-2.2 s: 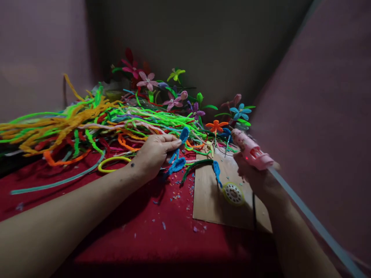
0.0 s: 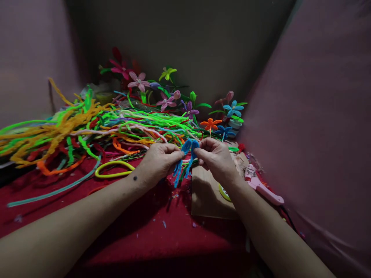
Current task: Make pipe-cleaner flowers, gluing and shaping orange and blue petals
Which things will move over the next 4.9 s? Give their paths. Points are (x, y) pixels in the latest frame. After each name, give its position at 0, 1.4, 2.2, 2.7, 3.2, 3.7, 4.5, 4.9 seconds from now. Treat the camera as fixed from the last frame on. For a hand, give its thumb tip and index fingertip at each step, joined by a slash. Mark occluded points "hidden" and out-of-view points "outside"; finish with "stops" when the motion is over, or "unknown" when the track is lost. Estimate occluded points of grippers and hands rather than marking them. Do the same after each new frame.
left hand: (187, 154)/(182, 163) (188, 157)/(186, 165) (189, 157)/(186, 167) (189, 156)/(187, 167) (193, 159)/(194, 168) (189, 154)/(187, 168) (188, 160)/(179, 171) (186, 145)/(183, 137)
right hand: (195, 151)/(199, 151) (193, 153)/(197, 155) (192, 152)/(197, 154) (192, 151)/(196, 154) (192, 149)/(197, 151) (188, 153)/(186, 156) (190, 159)/(193, 168) (192, 161)/(194, 172)

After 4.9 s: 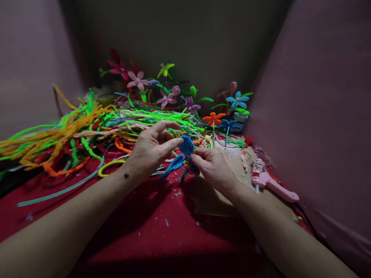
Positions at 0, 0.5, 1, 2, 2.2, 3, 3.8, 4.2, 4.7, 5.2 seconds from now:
left hand: (184, 141)/(182, 132) (183, 144)/(182, 144) (183, 145)/(184, 144) (183, 145)/(183, 144) (182, 144)/(182, 143) (182, 151)/(188, 151) (183, 151)/(189, 151) (183, 142)/(182, 138) (186, 145)/(185, 146) (184, 147)/(184, 151)
right hand: (192, 158)/(195, 169) (187, 155)/(189, 160) (187, 158)/(193, 157) (191, 155)/(195, 155) (197, 153)/(197, 155) (194, 150)/(189, 143) (195, 154)/(191, 161) (198, 155)/(199, 162) (195, 159)/(193, 167) (194, 161)/(191, 168)

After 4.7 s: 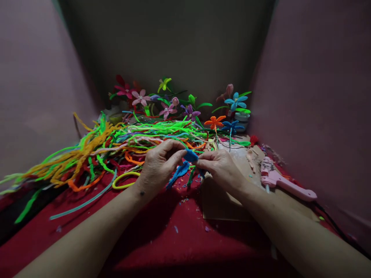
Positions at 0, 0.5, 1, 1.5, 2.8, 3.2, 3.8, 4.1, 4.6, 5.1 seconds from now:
blue pipe-cleaner petal: (191, 156) (189, 158) (189, 155) (217, 131) (195, 146) (193, 154) (191, 154) (193, 154) stops
blue pipe-cleaner petal: (192, 156) (191, 158) (190, 155) (218, 131) (197, 146) (195, 154) (193, 154) (194, 154) stops
left hand: (186, 152)/(186, 152) (186, 154)/(186, 158) (178, 146)/(177, 144) (191, 171)/(197, 172) (193, 152)/(189, 145) (191, 153)/(190, 152) (191, 154)/(187, 146) (189, 155)/(187, 151) (188, 151)/(179, 138) (186, 151)/(186, 152)
right hand: (197, 164)/(196, 172) (196, 166)/(195, 173) (198, 164)/(198, 171) (215, 140)/(213, 140) (199, 155)/(196, 157) (197, 160)/(197, 168) (197, 162)/(198, 169) (198, 160)/(198, 169) (204, 155)/(197, 159) (202, 155)/(196, 156)

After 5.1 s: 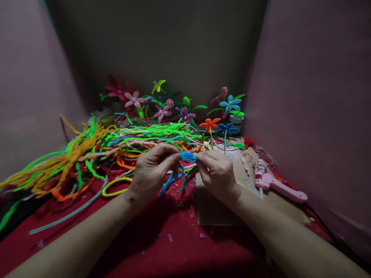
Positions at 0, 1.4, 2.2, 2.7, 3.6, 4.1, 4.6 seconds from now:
blue pipe-cleaner petal: (187, 157) (188, 152) (183, 163) (195, 147) (195, 147) (192, 150) (180, 150)
blue pipe-cleaner petal: (189, 157) (190, 152) (184, 163) (197, 146) (196, 146) (193, 150) (182, 150)
left hand: (180, 156)/(180, 157) (179, 154)/(177, 153) (180, 158)/(180, 160) (178, 159)/(175, 160) (189, 160)/(188, 161) (195, 162)/(193, 161) (190, 159)/(191, 161)
right hand: (197, 160)/(190, 160) (190, 163)/(192, 168) (186, 175)/(185, 176) (195, 159)/(196, 158) (195, 158)/(196, 157) (193, 164)/(199, 162) (288, 122)/(280, 121)

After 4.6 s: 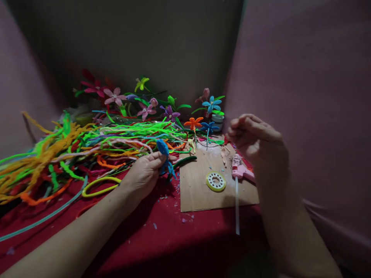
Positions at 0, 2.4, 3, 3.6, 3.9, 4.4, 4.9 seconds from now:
pink hot glue gun: (242, 169) hidden (204, 138) (235, 172) (228, 176) stops
blue pipe-cleaner petal: (162, 148) (153, 144) (158, 147) (161, 147) (172, 153) (170, 152) (175, 157)
blue pipe-cleaner petal: (164, 148) (154, 144) (160, 146) (162, 146) (174, 153) (171, 152) (176, 158)
left hand: (172, 155)/(173, 158) (154, 151)/(154, 159) (157, 156)/(156, 163) (162, 156)/(161, 163) (170, 161)/(169, 168) (169, 160)/(167, 167) (174, 165)/(170, 179)

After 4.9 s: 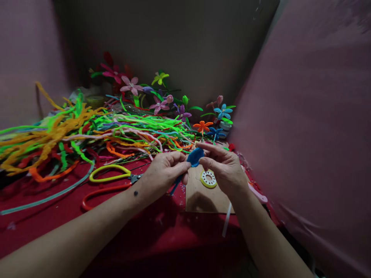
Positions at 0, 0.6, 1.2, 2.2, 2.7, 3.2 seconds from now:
blue pipe-cleaner petal: (195, 157) (194, 157) (201, 164) (199, 169) (198, 173) (202, 167)
blue pipe-cleaner petal: (196, 158) (196, 158) (202, 165) (200, 171) (199, 175) (203, 169)
left hand: (192, 164)/(188, 177) (187, 164)/(187, 171) (187, 170)/(193, 167) (193, 166)/(196, 163) (192, 166)/(190, 175) unknown
right hand: (199, 160)/(198, 145) (201, 160)/(201, 144) (212, 161)/(213, 172) (205, 173)/(206, 179) (203, 174)/(204, 180) (210, 170)/(211, 176)

